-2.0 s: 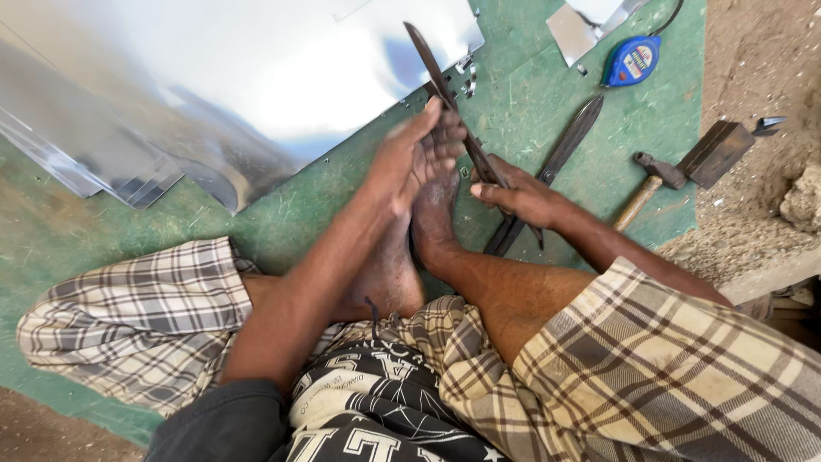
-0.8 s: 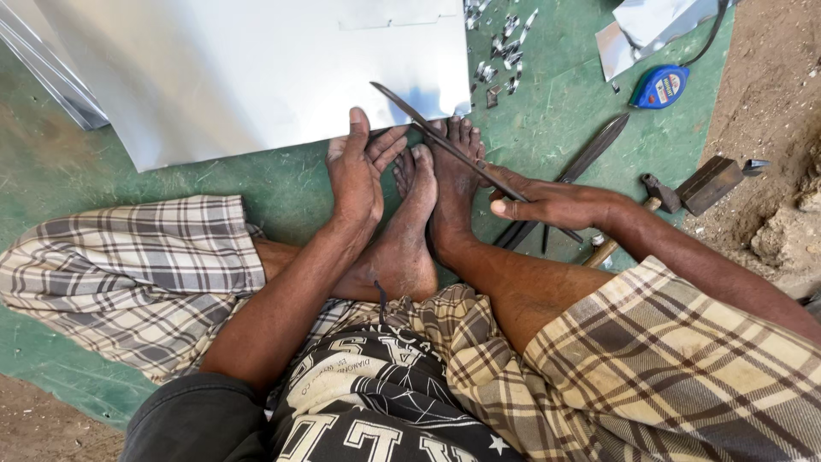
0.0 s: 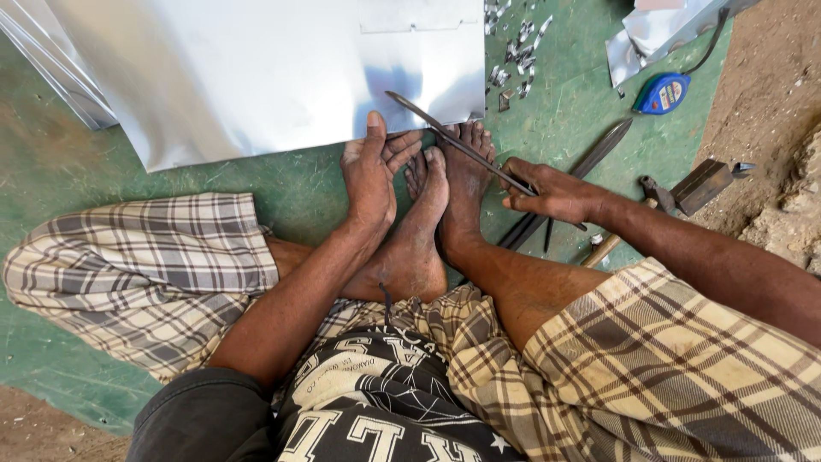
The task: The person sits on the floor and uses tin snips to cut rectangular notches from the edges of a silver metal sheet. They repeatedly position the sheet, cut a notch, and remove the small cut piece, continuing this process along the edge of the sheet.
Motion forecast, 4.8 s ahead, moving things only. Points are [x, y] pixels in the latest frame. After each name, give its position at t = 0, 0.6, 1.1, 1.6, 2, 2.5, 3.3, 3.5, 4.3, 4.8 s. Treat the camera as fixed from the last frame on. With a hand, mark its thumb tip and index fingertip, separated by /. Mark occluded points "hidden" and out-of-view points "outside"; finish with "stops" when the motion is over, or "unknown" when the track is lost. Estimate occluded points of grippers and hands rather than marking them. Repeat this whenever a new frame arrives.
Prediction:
large silver metal sheet: [282, 74] [310, 65] [370, 43] [365, 49] [362, 50] [362, 52] [349, 59] [247, 56] [252, 61] [269, 70]
long dark tin snips: [455, 140] [478, 147] [562, 103] [556, 107] [553, 107] [555, 109] [547, 166] [539, 176] [429, 126] [410, 129]
left hand: [372, 118]/[392, 126] [400, 117]/[411, 118] [534, 76]/[538, 82] [532, 73]/[535, 77] [527, 71]/[535, 83] [528, 76]/[537, 86] [472, 97]/[481, 108] [342, 109]/[350, 111] [273, 97]/[290, 119] [276, 98]/[292, 121]
right hand: [503, 205]/[512, 191] [517, 223]/[496, 181] [535, 180]/[538, 138] [529, 171]/[525, 138] [519, 173]/[517, 140] [526, 174]/[517, 145] [517, 223]/[501, 179] [465, 188]/[464, 134] [494, 163]/[490, 145] [478, 162]/[470, 133]

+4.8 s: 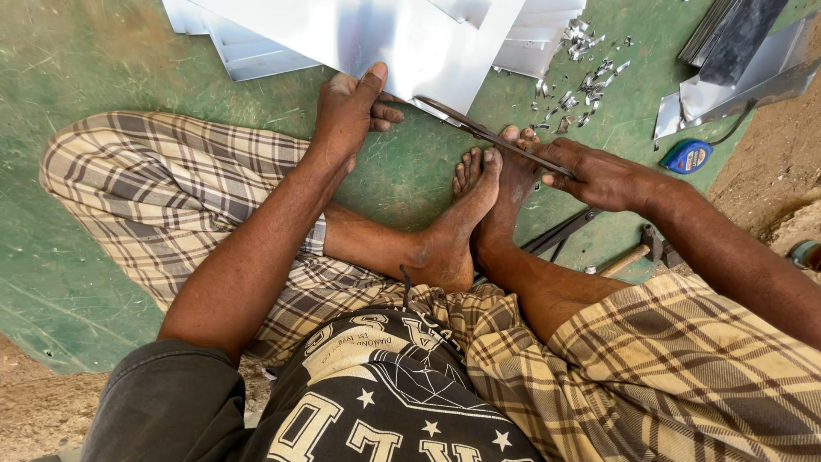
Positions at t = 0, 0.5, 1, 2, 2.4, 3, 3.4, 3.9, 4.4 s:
large silver metal sheet: [378, 38] [388, 45] [386, 41] [381, 39] [381, 39] [382, 46] [385, 53] [481, 63] [504, 52]
long dark tin snips: [482, 132] [482, 134] [482, 130] [478, 129] [485, 136] [486, 137] [521, 166] [715, 177] [801, 218]
left hand: [379, 68]/[378, 93] [379, 70]/[377, 94] [379, 69]/[376, 96] [379, 71]/[375, 98] [380, 73]/[372, 102] [383, 78]/[374, 121] [406, 95]/[407, 114] [578, 124]/[580, 128] [582, 129]/[586, 138]
right hand: [544, 179]/[533, 151] [548, 173]/[542, 158] [547, 170]/[558, 168] [538, 171]/[543, 147] [541, 176]/[553, 172] [530, 179]/[534, 163] [532, 206]/[535, 190] [575, 209]/[553, 198] [578, 227]/[572, 232]

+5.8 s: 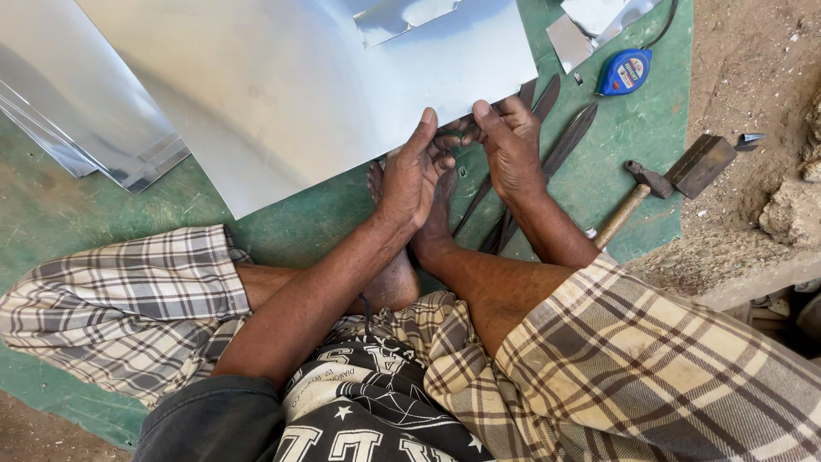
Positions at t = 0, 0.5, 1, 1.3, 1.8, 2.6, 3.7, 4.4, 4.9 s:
large silver metal sheet: [314, 83] [315, 89] [312, 90] [312, 88] [308, 89] [310, 93] [301, 90] [302, 66] [295, 84]
small rectangular metal strip: [407, 18] [407, 18] [407, 18] [407, 18] [407, 18] [407, 18] [407, 18] [426, 37] [454, 69]
left hand: [426, 118]/[453, 128] [425, 121]/[454, 132] [424, 121]/[453, 134] [424, 122]/[453, 135] [422, 123]/[445, 134] [423, 123]/[450, 136] [411, 126]/[433, 138] [444, 115]/[422, 37] [425, 116]/[427, 67]
right hand: [487, 107]/[480, 108] [477, 115]/[472, 117] [476, 121]/[475, 119] [473, 110]/[470, 109] [475, 125]/[474, 119] [481, 119]/[477, 121] [475, 116]/[477, 118] [463, 115]/[467, 115] [483, 132]/[466, 117]

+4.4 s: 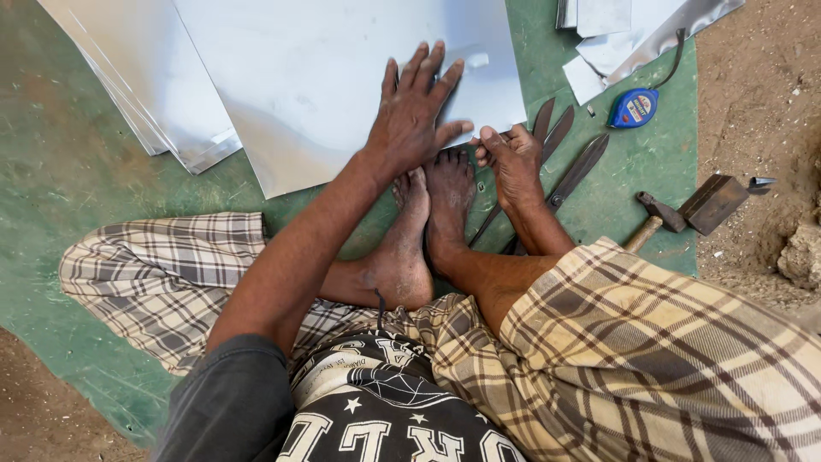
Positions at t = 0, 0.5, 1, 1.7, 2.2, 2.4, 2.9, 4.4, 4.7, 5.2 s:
large silver metal sheet: [353, 77] [349, 81] [146, 122] [317, 75] [310, 102] [311, 94] [315, 82] [332, 94] [328, 90] [326, 102]
small rectangular metal strip: [459, 63] [481, 87] [403, 140] [332, 189] [366, 219] [345, 203] [342, 195] [422, 90] stops
left hand: [470, 128]/[456, 61] [453, 118]/[458, 76] outside [303, 183]/[306, 175] [339, 232]/[312, 208] [317, 205]/[306, 195] [323, 186]/[319, 186] [244, 178]/[216, 165] [250, 179]/[230, 169] [223, 173]/[218, 172]
right hand: [486, 130]/[490, 133] [503, 134]/[489, 124] [486, 142]/[438, 130] [484, 138]/[501, 100] [494, 128]/[503, 96] [491, 127]/[504, 96] [479, 115]/[497, 88] [472, 119]/[492, 84] stops

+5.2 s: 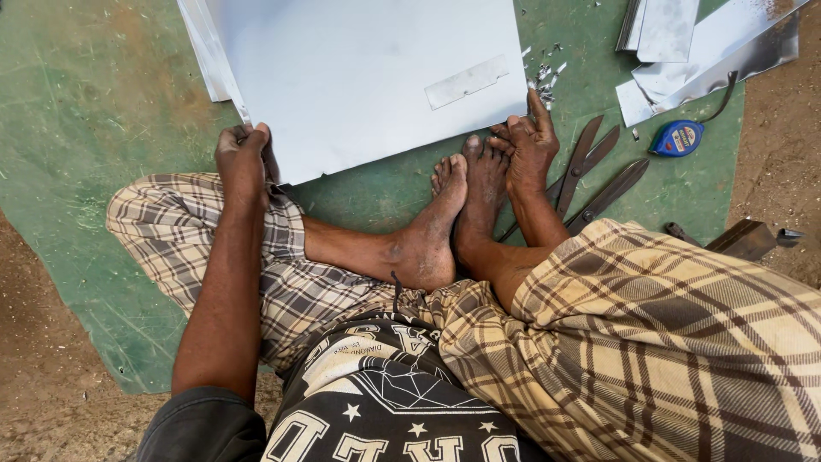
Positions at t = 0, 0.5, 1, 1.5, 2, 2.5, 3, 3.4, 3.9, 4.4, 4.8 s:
large silver metal sheet: [375, 77] [371, 70] [374, 71] [383, 78] [383, 69] [381, 67] [370, 60] [367, 34] [372, 39] [367, 38] [359, 36]
small rectangular metal strip: [467, 83] [467, 83] [467, 83] [467, 83] [467, 83] [467, 83] [467, 83] [501, 83] [513, 94] [515, 95] [521, 88]
left hand: [263, 128]/[257, 127] [281, 144]/[261, 123] [279, 144]/[258, 125] [287, 155]/[249, 124] [314, 190]/[273, 123] [310, 184]/[274, 128] [381, 154]/[367, 107] [479, 140]/[500, 101] [474, 132]/[505, 100] [477, 132]/[507, 102] [481, 114]/[503, 90]
right hand: [510, 118]/[532, 90] [511, 118]/[530, 95] [513, 117]/[530, 97] [506, 117]/[532, 95] [506, 116]/[532, 92] [505, 114]/[532, 91] [512, 108]/[538, 86] [520, 103]/[542, 85] [525, 102]/[543, 86] [527, 101]/[543, 84] [536, 94]/[552, 76]

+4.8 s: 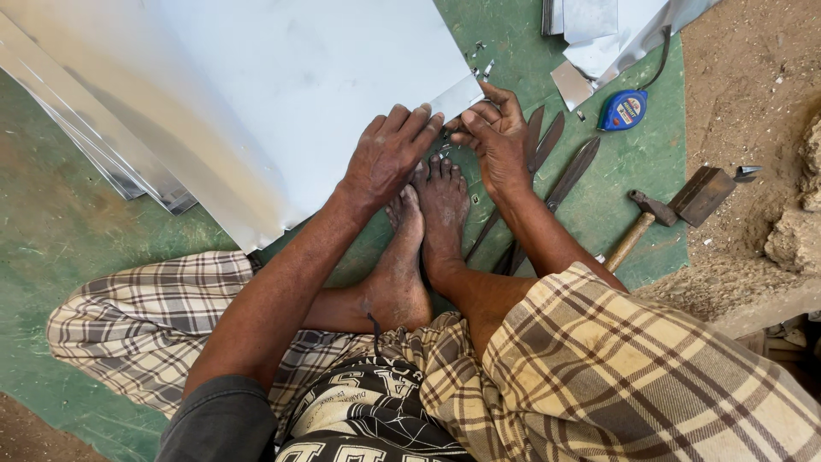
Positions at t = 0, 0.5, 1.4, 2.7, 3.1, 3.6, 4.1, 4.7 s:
large silver metal sheet: [263, 100] [259, 95] [273, 92] [281, 98] [276, 100] [289, 104] [291, 103] [295, 107]
long dark tin snips: [531, 164] [526, 171] [487, 125] [487, 126] [468, 149] stops
small rectangular metal strip: [452, 100] [462, 81] stops
left hand: [417, 142]/[433, 115] [423, 128]/[437, 100] [430, 113]/[437, 98] [437, 112]/[438, 104] [425, 117]/[431, 106] [427, 116]/[433, 103] [427, 118]/[434, 102] [440, 143]/[437, 108]
right hand: [468, 113]/[480, 85] [510, 243]/[531, 236] [497, 201]/[494, 173] [483, 190]/[476, 177] [494, 206]/[481, 185] [497, 191]/[488, 172] [493, 190]/[493, 187] [491, 196]/[492, 182]

